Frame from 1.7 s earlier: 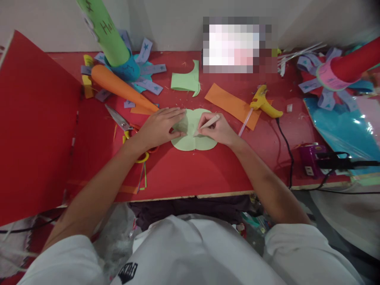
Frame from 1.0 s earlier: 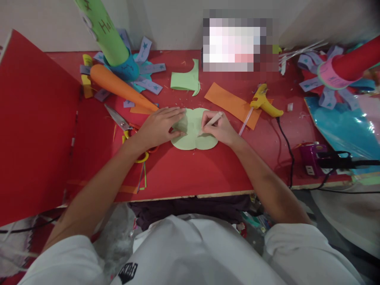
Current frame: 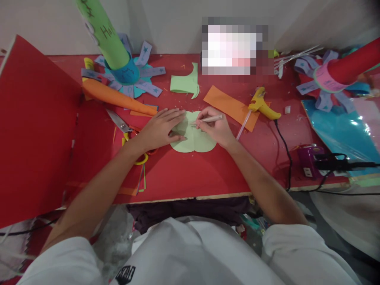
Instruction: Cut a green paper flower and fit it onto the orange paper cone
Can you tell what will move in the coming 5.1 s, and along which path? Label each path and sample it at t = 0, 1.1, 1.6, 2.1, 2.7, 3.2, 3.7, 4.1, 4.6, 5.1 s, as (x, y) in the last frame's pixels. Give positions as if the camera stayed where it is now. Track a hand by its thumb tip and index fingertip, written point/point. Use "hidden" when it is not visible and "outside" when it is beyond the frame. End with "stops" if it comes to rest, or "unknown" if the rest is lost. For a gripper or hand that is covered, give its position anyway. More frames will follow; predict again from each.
light green paper flower cutout: (194, 132) (194, 132) (193, 132) (193, 132) (194, 133) (194, 132) (193, 133) (194, 130) (195, 127) (195, 120)
white pen-shaped craft tool: (210, 120) (204, 120) (203, 121) (203, 122) (204, 122) (218, 114) (218, 111) (219, 111) (224, 111) (232, 107)
left hand: (185, 139)/(188, 117) (185, 139)/(188, 116) (184, 140)/(189, 116) (184, 140)/(189, 116) (184, 139)/(188, 115) (185, 135)/(183, 100) (184, 140)/(187, 111) (184, 137)/(185, 106) (184, 136)/(183, 101) (177, 116)/(170, 94)
right hand: (193, 121)/(198, 123) (193, 122)/(192, 124) (191, 125)/(191, 126) (191, 126)/(191, 127) (191, 127)/(192, 129) (207, 111)/(204, 118) (208, 115)/(207, 105) (209, 117)/(210, 107) (211, 114)/(214, 107) (218, 109)/(221, 99)

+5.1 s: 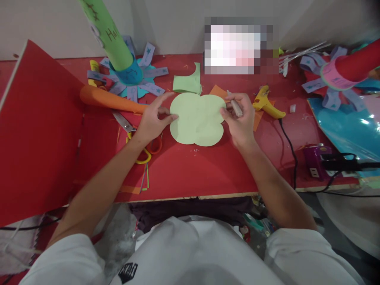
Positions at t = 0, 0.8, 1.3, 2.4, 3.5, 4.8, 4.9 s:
light green paper flower cutout: (197, 120) (199, 117) (196, 113) (193, 112) (188, 100) (196, 110) (195, 112)
white pen-shaped craft tool: (235, 106) (237, 105) hidden (229, 113) (235, 108) hidden hidden
left hand: (180, 116)/(173, 94) (183, 119)/(178, 104) (183, 121)/(175, 112) (180, 118)/(174, 108) (175, 113)/(162, 83) (181, 118)/(180, 94) (184, 123)/(185, 105)

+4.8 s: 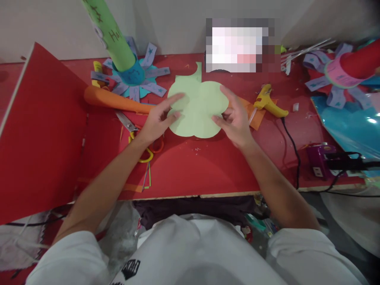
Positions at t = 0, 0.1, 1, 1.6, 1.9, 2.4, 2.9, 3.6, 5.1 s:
light green paper flower cutout: (198, 109) (197, 111) (196, 116) (196, 117) (200, 109) (208, 113) (210, 115) (211, 118) (210, 111)
left hand: (182, 117)/(181, 94) (185, 122)/(187, 105) (184, 118)/(181, 107) (184, 117)/(179, 106) (195, 123)/(191, 92) (201, 122)/(216, 99) (205, 118)/(207, 116) (214, 110)/(213, 112) (197, 97)/(199, 103)

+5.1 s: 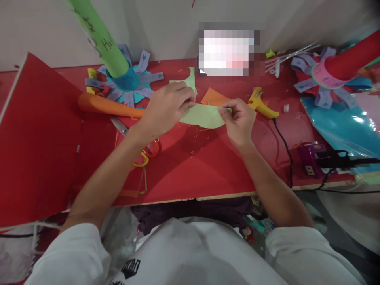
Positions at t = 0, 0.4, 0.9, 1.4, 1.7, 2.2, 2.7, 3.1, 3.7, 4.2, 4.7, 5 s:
light green paper flower cutout: (203, 115) (205, 110) (204, 113) (204, 115) (202, 117) (203, 124) (205, 115) (196, 120) (189, 126) (207, 97) (202, 83) (174, 36)
left hand: (190, 102)/(191, 107) (181, 87)/(179, 94) (192, 80)/(198, 84) (204, 98)/(194, 99) (193, 88)/(190, 93) (204, 113)/(204, 121) (190, 101)/(192, 109) (193, 98)/(193, 104) (205, 87)/(193, 91) (203, 105)/(186, 112) (199, 85)/(177, 98) (165, 50)/(144, 71)
right hand: (221, 107)/(220, 111) (229, 102)/(227, 107) (225, 103)/(225, 108) (224, 104)/(224, 108) (223, 106)/(222, 110) (209, 119)/(208, 122) (225, 109)/(221, 116) (208, 118)/(212, 126) (196, 128)/(207, 134) (212, 113)/(217, 126) (203, 122)/(207, 134) (155, 145)/(149, 139)

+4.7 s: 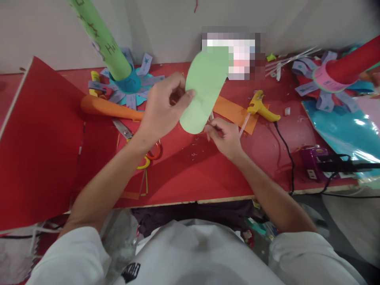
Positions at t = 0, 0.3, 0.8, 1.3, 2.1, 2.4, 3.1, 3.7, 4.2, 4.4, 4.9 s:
light green paper flower cutout: (205, 89) (178, 45) (153, 29) (120, 8) (202, 98) (205, 107) (191, 69) outside (181, 6) (185, 25) (194, 48)
scissors with yellow and red handles: (129, 136) (129, 136) (128, 141) (187, 99) (223, 101) (238, 94) (234, 98) (194, 116) (193, 118) stops
left hand: (201, 90)/(180, 103) (169, 58)/(148, 77) unknown
right hand: (204, 126)/(209, 137) (157, 148)/(151, 142) (151, 146)/(143, 125) (198, 124)/(199, 117) (201, 117)/(213, 118) (213, 110)/(224, 112) (211, 115)/(218, 123) (205, 131)/(193, 139) unknown

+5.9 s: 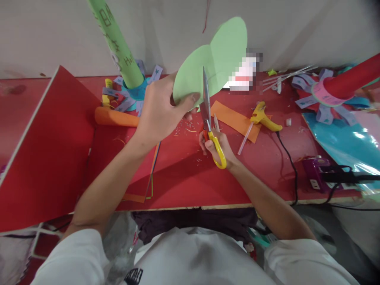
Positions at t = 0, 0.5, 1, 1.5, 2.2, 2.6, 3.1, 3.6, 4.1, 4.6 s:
light green paper flower cutout: (210, 63) (211, 60) (210, 59) (206, 63) (200, 67) (192, 69) (193, 89) (200, 81) (202, 76) (199, 84)
scissors with yellow and red handles: (208, 125) (210, 126) (210, 126) (210, 127) (206, 130) (205, 130) (205, 132) (207, 132) (210, 131) (206, 131)
left hand: (201, 93)/(193, 100) (204, 93)/(195, 99) (207, 93)/(198, 99) (211, 92)/(196, 99) (197, 78)/(176, 91) (199, 88)/(170, 95) (205, 99)/(178, 101) (206, 91)/(180, 104) (204, 89)/(185, 104) (201, 92)/(177, 105)
right hand: (207, 143)/(203, 144) (207, 143)/(204, 145) (207, 142)/(204, 147) (207, 143)/(203, 147) (201, 146)/(204, 149) (201, 146)/(201, 148) (204, 149)/(197, 146) (207, 148)/(198, 149) (208, 147)/(200, 149) (206, 149)/(195, 147)

